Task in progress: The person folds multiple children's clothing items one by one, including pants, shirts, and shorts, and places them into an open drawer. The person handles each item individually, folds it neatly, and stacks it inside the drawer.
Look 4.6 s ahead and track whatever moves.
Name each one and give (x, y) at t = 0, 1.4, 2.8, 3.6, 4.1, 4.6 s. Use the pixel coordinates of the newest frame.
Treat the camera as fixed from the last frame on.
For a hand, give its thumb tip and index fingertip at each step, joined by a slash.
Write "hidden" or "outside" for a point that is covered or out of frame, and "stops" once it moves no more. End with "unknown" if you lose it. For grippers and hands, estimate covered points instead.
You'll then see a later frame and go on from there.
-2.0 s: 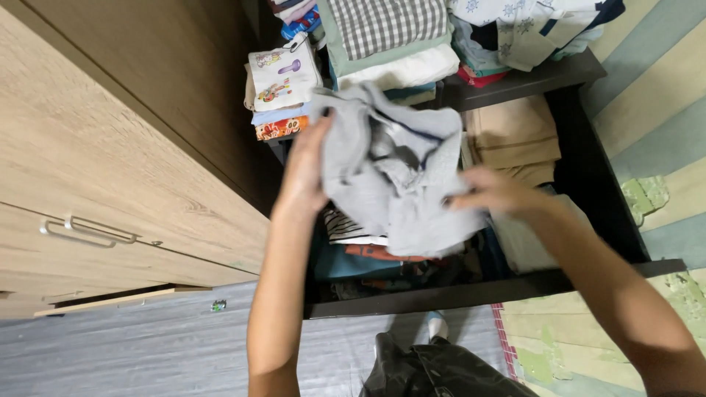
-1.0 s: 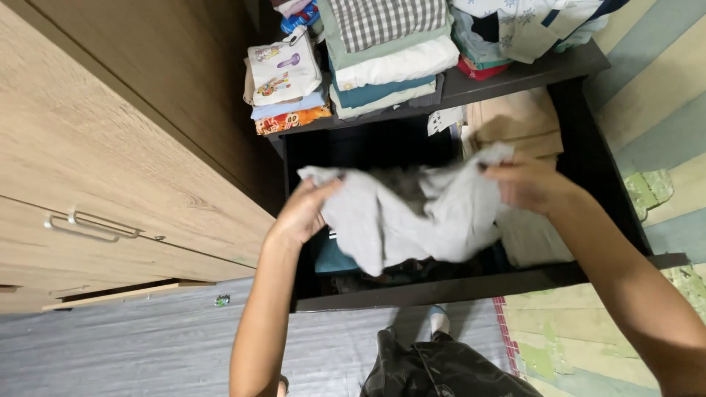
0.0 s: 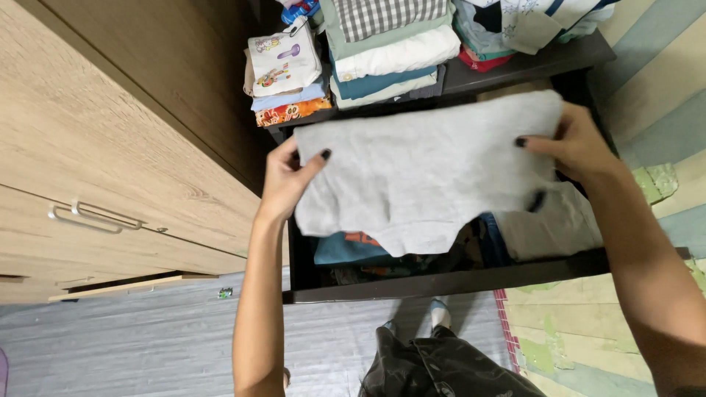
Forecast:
light grey buttoned garment: (425, 171) (475, 180) (521, 127) (504, 133) (518, 129) (514, 136)
left hand: (328, 155)/(326, 150) (472, 146)/(461, 153) (493, 106)/(473, 109) (477, 106)/(470, 106) (511, 141)/(489, 103) (512, 145)/(485, 104)
right hand: (522, 145)/(519, 127) (488, 144)/(481, 140) (514, 114)/(517, 88) (498, 123)/(496, 98) (524, 140)/(521, 104) (528, 143)/(521, 98)

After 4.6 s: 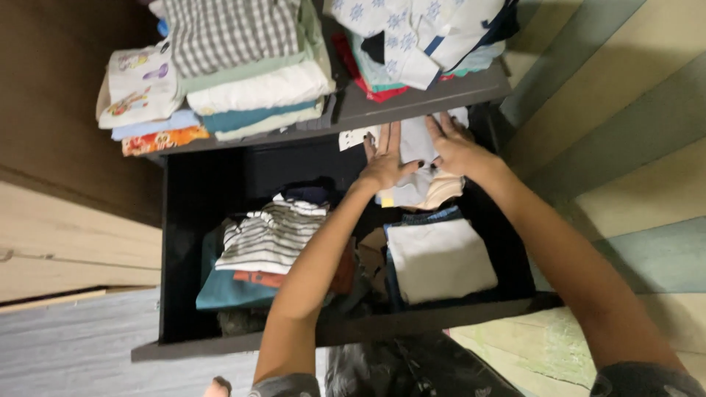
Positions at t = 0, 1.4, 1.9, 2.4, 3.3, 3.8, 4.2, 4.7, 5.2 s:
navy and white striped top: (268, 237) (298, 184) (277, 208) (315, 228) (310, 235) (310, 239) (325, 233) (299, 229) (304, 230)
left hand: (420, 164)/(396, 121) (224, 188)/(259, 223) (240, 197)/(283, 202) (282, 224)/(298, 230) (295, 217)/(297, 210) (276, 211)/(278, 203) (295, 222)/(292, 201) (281, 233)/(270, 220) (280, 236)/(276, 233)
right hand: (436, 162)/(429, 117) (323, 173)/(317, 166) (295, 251)/(277, 249) (328, 192)/(328, 176) (293, 205)/(321, 188) (338, 226)/(318, 206) (336, 216)/(325, 198) (312, 219)/(299, 194) (323, 220)/(326, 197)

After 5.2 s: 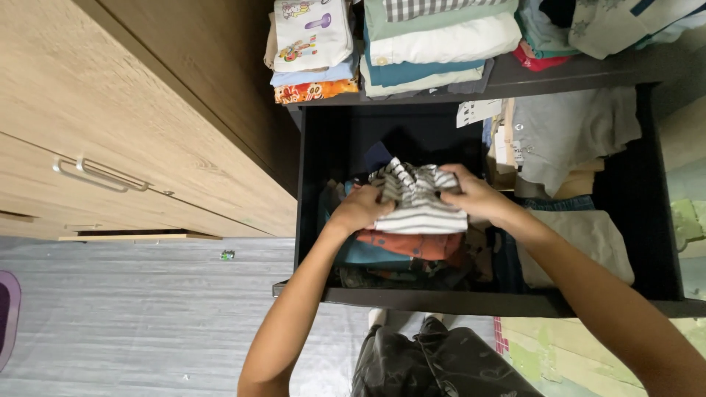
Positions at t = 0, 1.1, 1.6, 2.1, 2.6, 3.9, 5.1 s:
navy and white striped top: (419, 201) (448, 140) (445, 144) (452, 144) (437, 122) stops
rust-orange patterned shirt: (417, 245) (417, 245) (417, 245) (417, 245) (416, 208) (432, 211) (320, 284)
left hand: (395, 204)/(384, 201) (432, 155)/(431, 124) (435, 171)/(427, 131) (432, 167)/(431, 123) (392, 194)/(399, 177) (400, 186)/(390, 172) (415, 205)/(401, 154)
right hand: (441, 194)/(442, 171) (438, 154)/(426, 129) (433, 160)/(455, 123) (443, 168)/(439, 141) (411, 208)/(401, 196) (482, 162)/(481, 154) (501, 165)/(436, 168)

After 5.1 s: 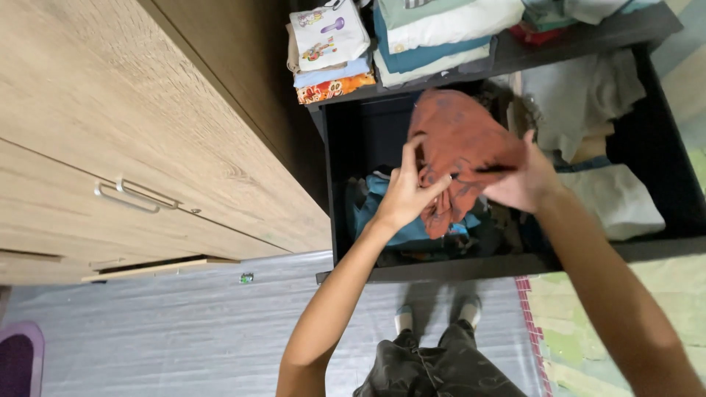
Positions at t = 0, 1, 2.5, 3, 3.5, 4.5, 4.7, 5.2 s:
rust-orange patterned shirt: (458, 154) (549, 324) (478, 349) (499, 325) (497, 332) (525, 351) (519, 364) (494, 361)
left hand: (449, 180)/(428, 136) (411, 337)/(409, 312) (505, 335)/(525, 321) (405, 295)/(407, 291) (423, 287)/(425, 282) (499, 356)/(479, 291) (511, 358)/(510, 350) (485, 338)/(485, 313)
right hand: (526, 128)/(464, 142) (550, 332)/(529, 312) (510, 339)/(523, 303) (595, 298)/(582, 289) (588, 299)/(570, 298) (575, 355)/(554, 326) (572, 353)/(562, 345) (551, 379)/(543, 350)

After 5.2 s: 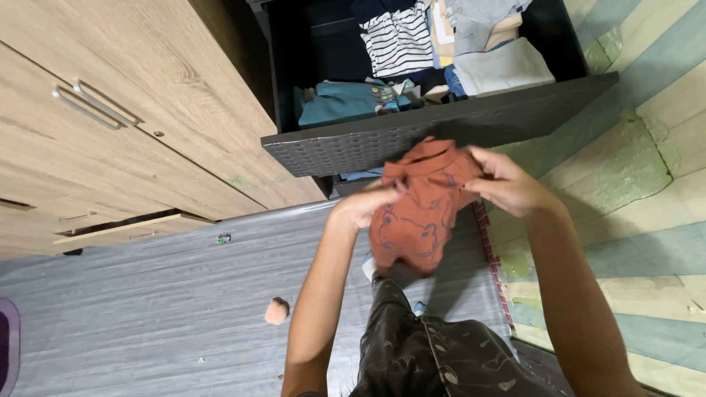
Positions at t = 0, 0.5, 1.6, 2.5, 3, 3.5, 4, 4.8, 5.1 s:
rust-orange patterned shirt: (421, 207) (429, 188) (440, 183) (408, 217) (421, 222) (447, 224) (455, 178) (405, 43) (403, 64)
left hand: (412, 186)/(417, 178) (421, 146)/(448, 162) (375, 203)/(375, 208) (374, 226)/(389, 221) (394, 220)/(408, 207) (405, 230)/(419, 212) (438, 156)/(437, 152) (393, 21)/(378, 27) (391, 45)/(384, 52)
right hand: (452, 185)/(445, 161) (457, 159)/(444, 163) (454, 172)/(452, 158) (426, 205)/(427, 197) (451, 194)/(472, 180) (469, 204)/(463, 197) (488, 163)/(491, 146) (424, 26)/outside (418, 37)/(411, 32)

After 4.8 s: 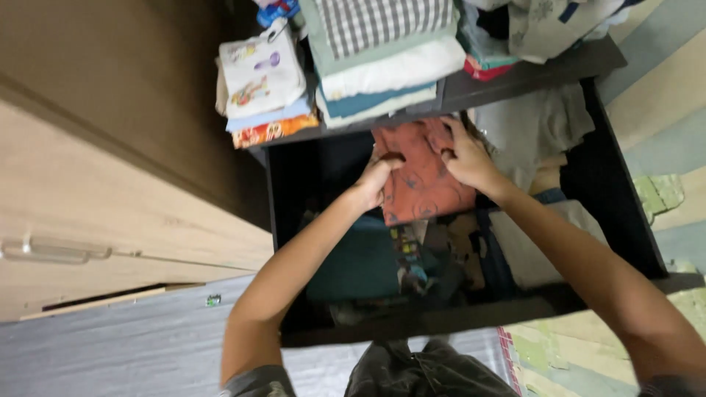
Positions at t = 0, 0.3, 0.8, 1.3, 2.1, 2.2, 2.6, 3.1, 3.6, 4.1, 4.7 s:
rust-orange patterned shirt: (424, 171) (416, 169) (418, 170) (414, 166) (414, 147) stops
teal superhero T-shirt: (364, 265) (364, 265) (364, 265) (364, 265) (377, 245) (361, 221) (383, 202) (464, 354) outside outside outside
left hand: (413, 157)/(392, 146) (402, 141)/(393, 145) (407, 148)/(404, 132) (402, 177)/(397, 165) (340, 231)/(350, 235) (348, 249)/(361, 263) (374, 252)/(369, 237) (435, 374)/(426, 376) outside outside/(439, 382) outside
right hand: (446, 155)/(445, 118) (436, 151)/(427, 142) (429, 142)/(420, 129) (426, 153)/(418, 141) (377, 241)/(363, 229) (383, 219)/(375, 210) (399, 285)/(374, 277) (527, 338)/(524, 319) outside outside (597, 378)/(582, 363)

